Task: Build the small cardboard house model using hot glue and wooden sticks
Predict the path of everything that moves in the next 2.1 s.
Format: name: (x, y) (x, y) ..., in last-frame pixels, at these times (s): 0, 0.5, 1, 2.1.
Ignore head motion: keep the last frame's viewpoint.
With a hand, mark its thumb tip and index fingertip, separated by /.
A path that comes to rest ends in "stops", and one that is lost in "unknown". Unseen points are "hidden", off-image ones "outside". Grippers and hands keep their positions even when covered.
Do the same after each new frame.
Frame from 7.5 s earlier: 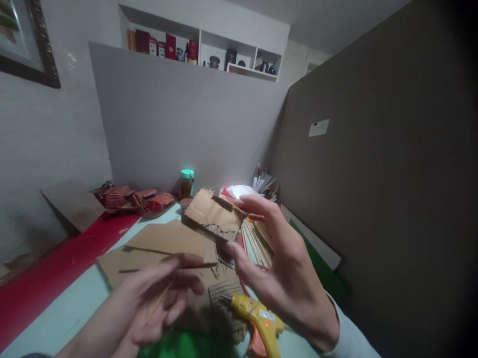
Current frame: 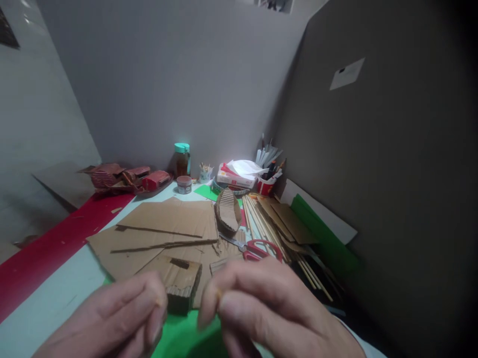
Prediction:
small cardboard house model: (178, 281) (178, 281) (178, 281) (167, 292)
short thin wooden stick: (219, 294) (210, 284) (203, 276) (207, 272)

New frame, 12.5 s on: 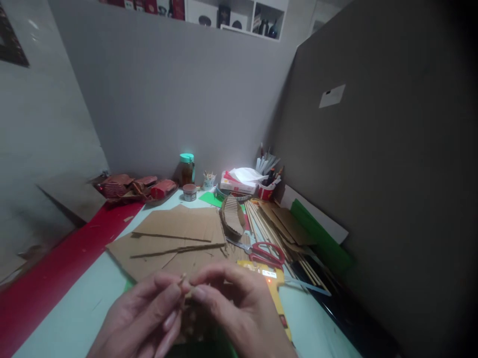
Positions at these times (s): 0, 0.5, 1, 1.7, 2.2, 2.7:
short thin wooden stick: (184, 281) (187, 285) (188, 288) (197, 267) (208, 263) (230, 247)
right hand: (185, 289)/(185, 291) (174, 299)/(187, 289) (183, 298)/(190, 291) (190, 278)/(199, 272) (206, 274)/(210, 269) (224, 246)/(226, 261)

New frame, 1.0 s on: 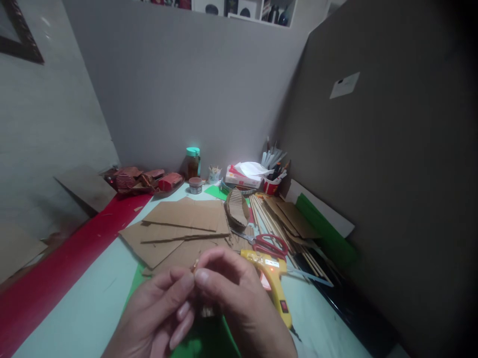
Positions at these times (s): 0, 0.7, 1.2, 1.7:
short thin wooden stick: (195, 266) (203, 249) (213, 246) (234, 234)
right hand: (191, 274)/(197, 270) (197, 255)/(205, 254) (212, 252)/(215, 251) (229, 233)/(231, 246)

